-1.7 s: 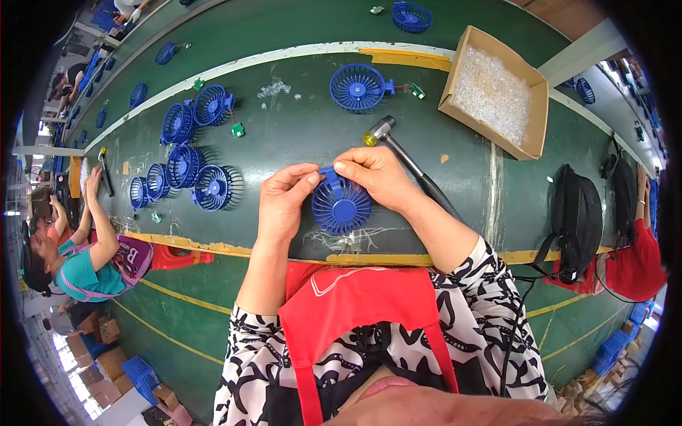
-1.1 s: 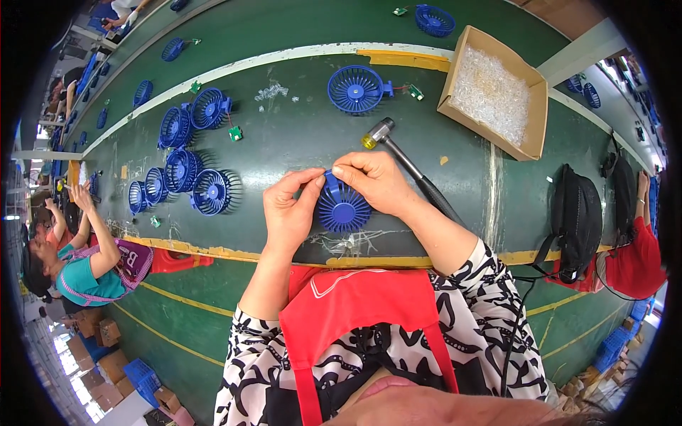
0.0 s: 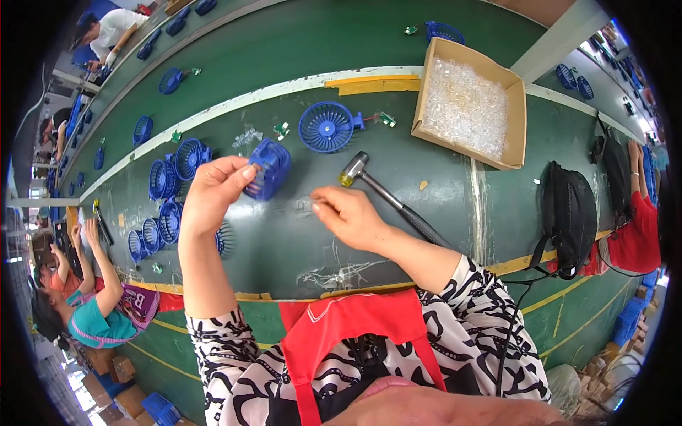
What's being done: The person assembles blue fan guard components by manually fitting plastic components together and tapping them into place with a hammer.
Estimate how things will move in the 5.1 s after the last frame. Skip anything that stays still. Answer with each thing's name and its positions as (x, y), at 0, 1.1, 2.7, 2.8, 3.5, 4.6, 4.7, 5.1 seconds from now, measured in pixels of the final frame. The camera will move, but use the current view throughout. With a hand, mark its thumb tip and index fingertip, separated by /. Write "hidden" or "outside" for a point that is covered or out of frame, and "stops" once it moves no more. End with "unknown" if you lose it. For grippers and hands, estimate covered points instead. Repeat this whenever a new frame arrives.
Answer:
blue fan guard: (267, 168) (492, 44) stops
blue fan guard: (326, 127) (298, 151) (316, 282) (317, 281) (322, 228) (319, 229) (319, 229) (319, 236)
left hand: (251, 169)/(257, 172) (294, 188)/(295, 174) (303, 242)/(313, 248) (306, 241)/(316, 248) (344, 237)/(299, 203) (344, 238)/(291, 204) (342, 240)/(290, 205) (343, 247)/(292, 210)
right hand: (316, 207)/(316, 201) (321, 184)/(312, 185) (330, 255)/(327, 250) (330, 254)/(328, 249) (382, 204)/(389, 196) (382, 196)/(380, 183) (382, 189)/(379, 177) (335, 204)/(334, 192)

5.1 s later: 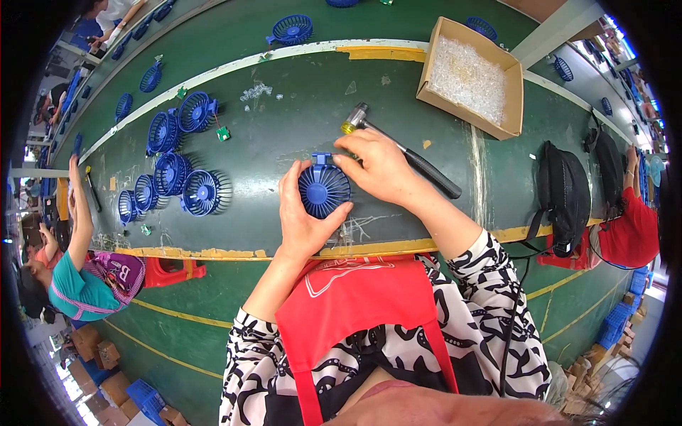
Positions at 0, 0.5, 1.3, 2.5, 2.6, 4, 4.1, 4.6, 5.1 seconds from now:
blue fan guard: (323, 190) (336, 180) (351, 171) (346, 166) (346, 167) (323, 185) (324, 185) (329, 196) (351, 192)
blue fan guard: (342, 2) (342, 2) (342, 2) (199, 49) (200, 50) (141, 133) stops
left hand: (345, 204)/(297, 161) (348, 208)/(313, 160) (392, 25)/(393, 3) (213, 53)/(204, 54) (213, 53)/(204, 54) (238, 107)/(237, 101) (242, 101)/(240, 96) (245, 124)/(243, 123) (308, 161)/(312, 153)
right hand: (341, 157)/(340, 146) (334, 156)/(332, 156) (320, 173)/(321, 167) (331, 175)/(330, 167) (330, 175)/(330, 168) (341, 156)/(340, 155) (341, 158)/(339, 157) (338, 170)/(337, 169) (336, 157)/(332, 161)

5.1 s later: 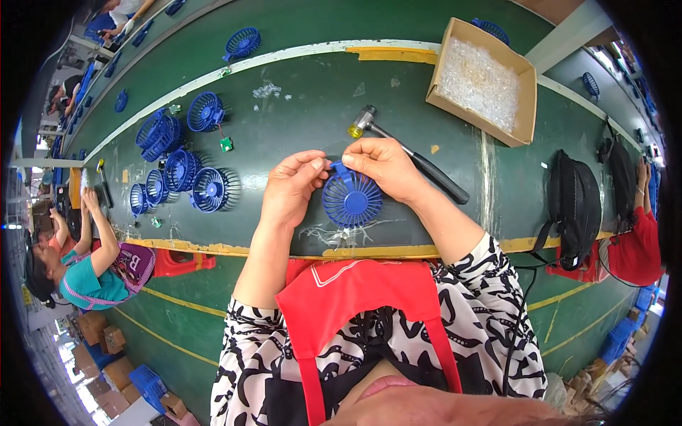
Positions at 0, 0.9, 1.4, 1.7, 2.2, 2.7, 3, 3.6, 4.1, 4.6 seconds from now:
blue fan guard: (352, 198) (360, 179) (351, 19) (387, 16) (387, 16) (387, 16) (387, 16) (387, 16) hidden hidden
blue fan guard: (205, 112) (205, 112) (205, 112) (205, 112) (221, 115) (295, 159) (297, 163) (304, 159) (301, 160) (333, 183)
left hand: (317, 162)/(321, 154) (335, 157)/(339, 154) (351, 51)/(343, 33) (304, 84)/(299, 73) (232, 129)/(228, 125) (309, 178)/(304, 174) (310, 185)/(306, 166) (318, 185)/(308, 160) (314, 197)/(314, 182) (311, 212)/(321, 193)
right hand: (343, 159)/(340, 163) (350, 149)/(347, 156) (347, 150)/(348, 148) (353, 152)/(351, 148) (356, 143)/(351, 143) (322, 177)/(325, 173) (322, 192)/(320, 192) (332, 193)/(328, 190) (335, 209)/(332, 204) (340, 237)/(341, 229)

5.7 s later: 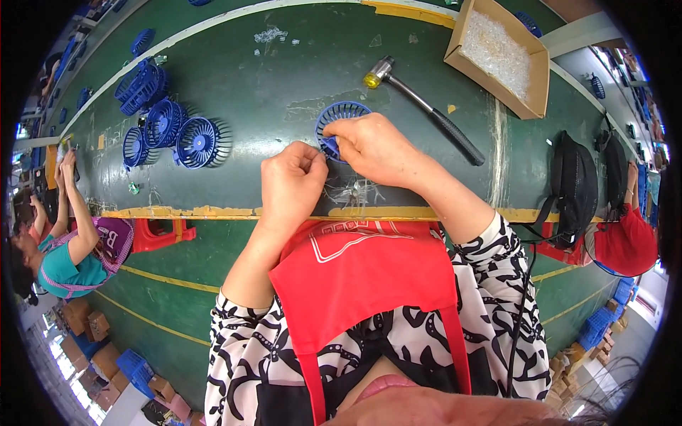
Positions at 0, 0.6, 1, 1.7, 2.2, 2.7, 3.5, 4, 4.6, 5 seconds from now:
blue fan guard: (343, 128) (342, 128) (347, 127) (352, 130) (337, 125) (334, 146) (331, 199) (345, 199) (332, 142) (332, 140)
hammer with yellow tip and black grip: (428, 110) (428, 110) (428, 110) (428, 110) (428, 110) (428, 110) (428, 110) (428, 110) (421, 122) (401, 135)
left hand: (318, 157)/(316, 161) (316, 163)/(320, 159) (314, 158)/(320, 155) (323, 178)/(327, 165) (316, 165)/(323, 163) (322, 179)/(324, 163) (320, 163)/(323, 161) (337, 153)/(345, 161) (354, 158)/(314, 110) (354, 159)/(306, 109)
right hand: (341, 141)/(329, 133) (340, 148)/(332, 139) (351, 162)/(356, 158) (341, 185)/(344, 178) (339, 180)/(336, 163) (346, 160)/(340, 160) (353, 174)/(349, 167) (364, 168)/(361, 164) (423, 130)/(431, 121) (399, 145)/(397, 120)

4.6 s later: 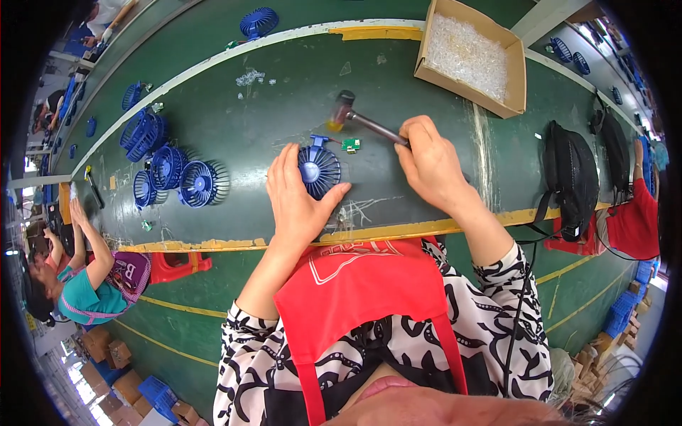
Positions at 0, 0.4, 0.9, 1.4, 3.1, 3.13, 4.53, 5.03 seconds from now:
blue fan guard: (317, 171) (318, 169) (317, 170) (316, 172) (321, 176) (322, 176) (331, 180) (327, 181)
hammer with yellow tip and black grip: (399, 140) (376, 157) (380, 165) (402, 144) stops
left hand: (340, 184)/(295, 144) (341, 184)/(289, 143) (340, 185)/(289, 145) (338, 188)/(286, 148) (339, 192)/(295, 150) (340, 192)/(297, 151) (249, 99)/(246, 95) (261, 89)/(255, 91)
right hand: (401, 148)/(407, 137) (375, 167)/(369, 143) (378, 174)/(378, 159) (376, 144)/(373, 135) (339, 148)/(338, 150) (337, 147)/(337, 149) (335, 149)/(334, 155) (330, 150)/(329, 155)

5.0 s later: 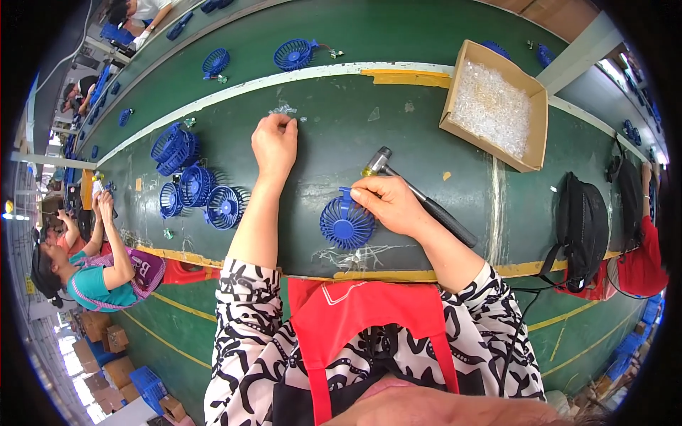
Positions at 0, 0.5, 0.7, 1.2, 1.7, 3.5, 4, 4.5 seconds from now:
blue fan guard: (347, 220) (350, 225) (349, 230) (354, 231) (348, 224) (444, 41) stops
blue fan guard: (294, 54) (294, 54) (294, 54) (294, 54) (294, 54) (294, 54) (461, 22) (298, 151)
left hand: (293, 122)/(288, 123) (322, 186)/(325, 180) (325, 195)/(328, 186) (335, 201)/(338, 193) (338, 194)/(343, 186) (409, 48)/(410, 36) (434, 30)/(429, 37) (298, 185)/(295, 164)
right hand: (354, 194)/(352, 198) (356, 193)/(351, 194) (354, 197)/(348, 199) (353, 199)/(349, 203) (351, 200)/(347, 198) (340, 211)/(343, 210) (334, 208)/(337, 207) (352, 162)/(350, 161)

